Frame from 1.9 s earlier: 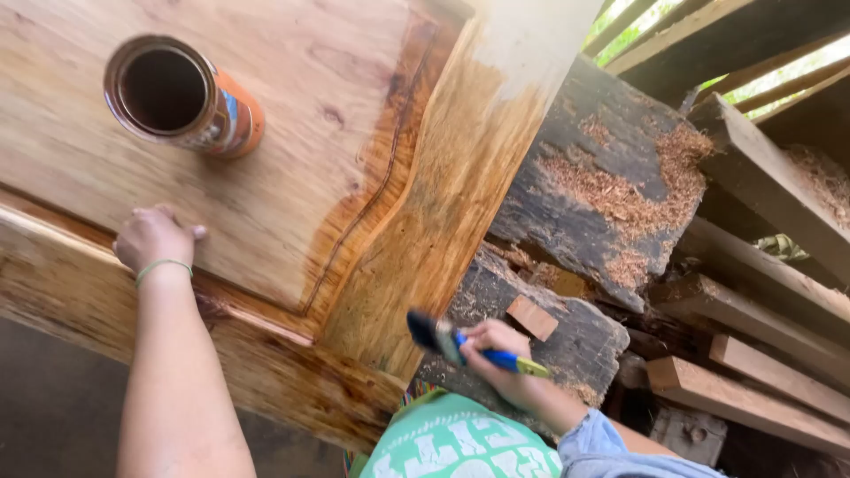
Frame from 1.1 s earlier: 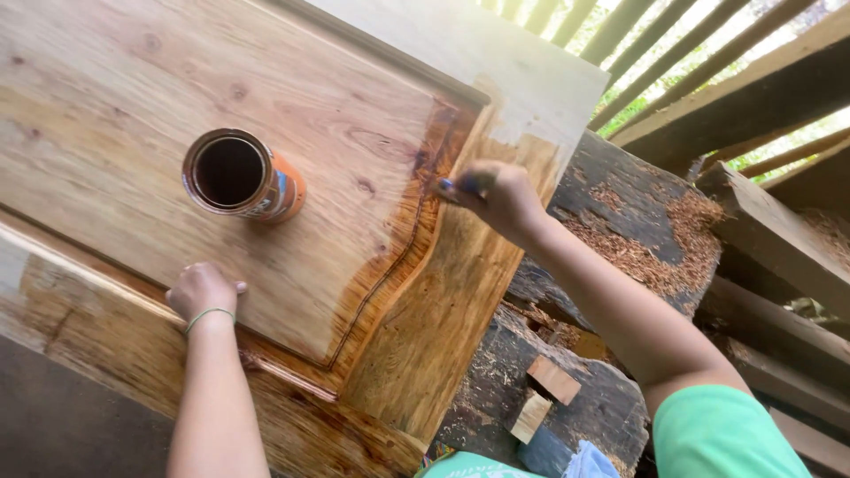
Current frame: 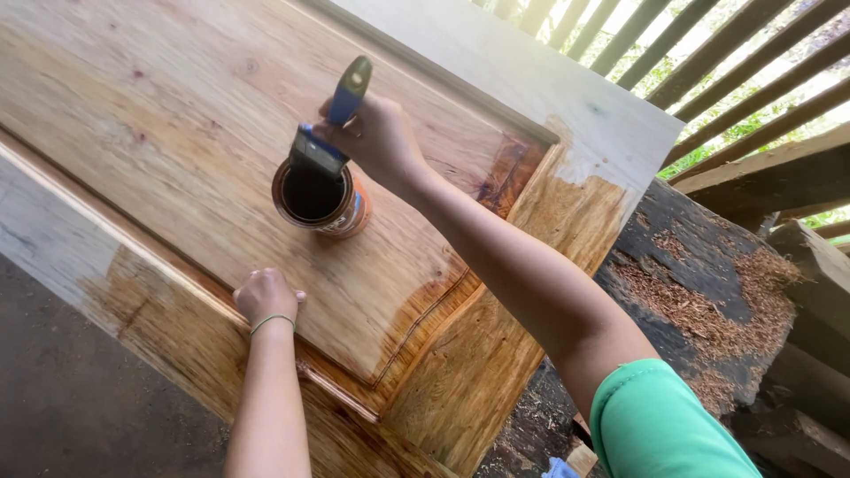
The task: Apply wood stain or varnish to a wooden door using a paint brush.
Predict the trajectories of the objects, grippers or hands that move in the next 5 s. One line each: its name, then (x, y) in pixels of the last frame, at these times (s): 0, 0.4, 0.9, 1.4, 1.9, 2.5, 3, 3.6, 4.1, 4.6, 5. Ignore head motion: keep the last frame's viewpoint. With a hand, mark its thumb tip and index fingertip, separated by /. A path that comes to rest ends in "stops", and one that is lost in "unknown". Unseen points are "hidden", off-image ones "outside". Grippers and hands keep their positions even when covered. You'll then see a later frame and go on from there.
blue-handled paint brush: (333, 123) (323, 123) (565, 111) (646, 209) (734, 83) (754, 100) (770, 156) (824, 201) (725, 178) (670, 169) (636, 132)
left hand: (297, 297)/(283, 290) (297, 292)/(279, 287) (298, 294)/(282, 288) (311, 290)/(290, 294) (310, 290)/(289, 295) (318, 287)/(296, 293) (321, 288)/(302, 291) (324, 295)/(304, 296) (323, 297)/(301, 303) (322, 297)/(303, 300) (318, 294)/(296, 300)
right hand: (307, 129)/(317, 109) (313, 137)/(319, 107) (573, 91)/(588, 89) (638, 214)/(643, 208) (741, 65)/(739, 86) (756, 81)/(762, 87) (775, 141)/(785, 151) (823, 181)/(831, 193) (705, 177)/(700, 196) (667, 160)/(670, 165) (634, 136)/(635, 136)

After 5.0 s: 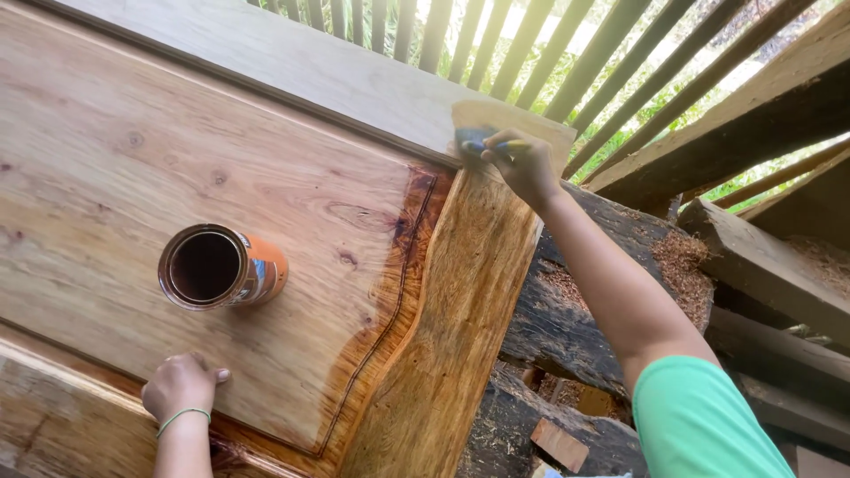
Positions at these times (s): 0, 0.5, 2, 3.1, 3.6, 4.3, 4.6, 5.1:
blue-handled paint brush: (487, 146) (540, 84) (611, 126) outside outside outside outside outside
left hand: (227, 371)/(204, 383) (231, 369)/(208, 382) (236, 381)/(214, 386) outside outside outside outside (60, 324)/(77, 271)
right hand: (488, 150)/(487, 150) (547, 57)/(546, 74) (603, 117)/(603, 118) outside outside outside (188, 469)/(195, 474) (208, 474)/outside

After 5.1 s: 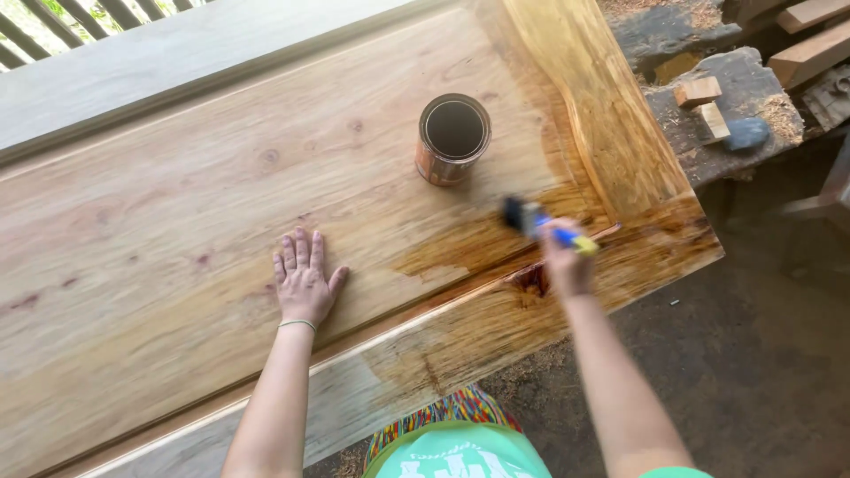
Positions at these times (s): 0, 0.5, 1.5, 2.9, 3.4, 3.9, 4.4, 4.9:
blue-handled paint brush: (545, 227) (440, 277) (476, 146) (309, 134) (337, 140) (369, 145) (401, 106) outside
orange can of wood stain: (452, 137) (452, 137) (338, 153) (361, 178) stops
left hand: (347, 269)/(318, 236) (437, 208)/(397, 148) (377, 186)/(308, 153) (216, 192)/(174, 212) (194, 211)/(151, 232) (224, 203)/(183, 201) (221, 204)/(181, 202) (239, 197)/(197, 187)
right hand: (538, 225)/(539, 228) (433, 288)/(432, 283) (465, 140)/(470, 141) (305, 142)/(306, 131) unknown

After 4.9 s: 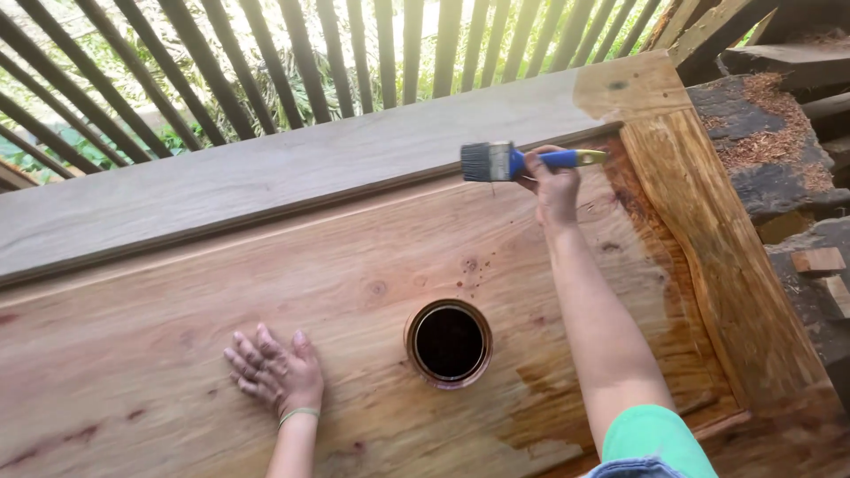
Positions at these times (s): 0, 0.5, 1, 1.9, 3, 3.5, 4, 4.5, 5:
blue-handled paint brush: (525, 161) (580, 131) (607, 78) (570, 77) (471, 168) (501, 155) (582, 115) (449, 165) (556, 138)
left hand: (301, 338)/(259, 329) (299, 339)/(255, 334) (304, 333)/(262, 328) (305, 340)/(263, 333) (303, 342)/(262, 337) (301, 340)/(259, 336) (301, 344)/(260, 339) (297, 363)/(263, 347) (462, 365)/(404, 318)
right hand: (535, 158)/(539, 156) (576, 124)/(570, 128) (601, 65)/(602, 69) (566, 48)/(555, 58) (470, 174)/(469, 166) (496, 149)/(500, 148) (567, 111)/(577, 113) (452, 163)/(456, 156) (546, 141)/(559, 138)

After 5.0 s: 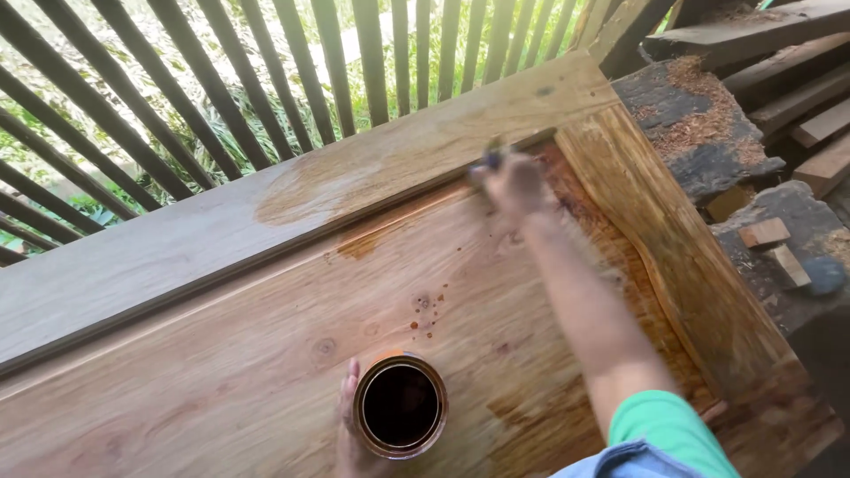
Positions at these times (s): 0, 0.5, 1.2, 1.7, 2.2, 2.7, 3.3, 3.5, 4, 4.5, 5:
blue-handled paint brush: (489, 165) (555, 137) (144, 326) (94, 421) (122, 393) (31, 428) (206, 230) (226, 225) (141, 194) (327, 128) (196, 204)
orange can of wood stain: (398, 404) (311, 387) (169, 398) (193, 367) stops
left hand: (421, 419)/(349, 383) (373, 406)/(274, 381) (241, 416)/(154, 398) (46, 448)/outside (47, 439)/outside (35, 442)/outside (36, 438)/outside (38, 436)/outside (44, 431)/outside (45, 433)/outside (49, 434)/outside
right hand: (479, 168)/(492, 164) (538, 131)/(554, 134) (115, 318)/(138, 307) (93, 436)/(88, 417) (107, 387)/(117, 372) (25, 426)/(26, 414) (205, 220)/(219, 220) (220, 217)/(228, 214) (145, 192)/(139, 192) (313, 114)/(317, 117) (190, 192)/(199, 188)

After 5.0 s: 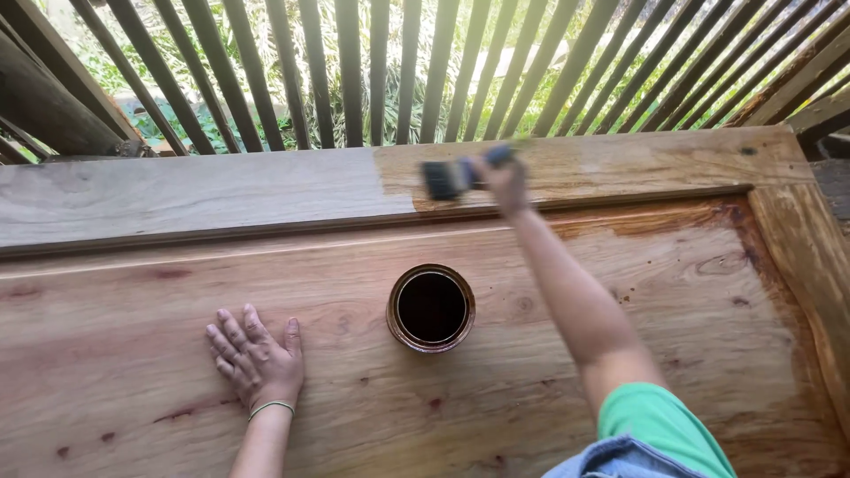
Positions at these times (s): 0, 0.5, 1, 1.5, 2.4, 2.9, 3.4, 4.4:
blue-handled paint brush: (473, 170) (463, 184) (595, 206) (455, 218) (457, 202) (545, 237) (417, 312) (414, 303)
right hand: (474, 158)/(481, 158) (455, 183)/(460, 183) (594, 203)/(595, 198) (461, 222)/(464, 211) (461, 197)/(465, 193) (533, 232)/(545, 221) (405, 320)/(416, 309) (422, 293)/(431, 287)

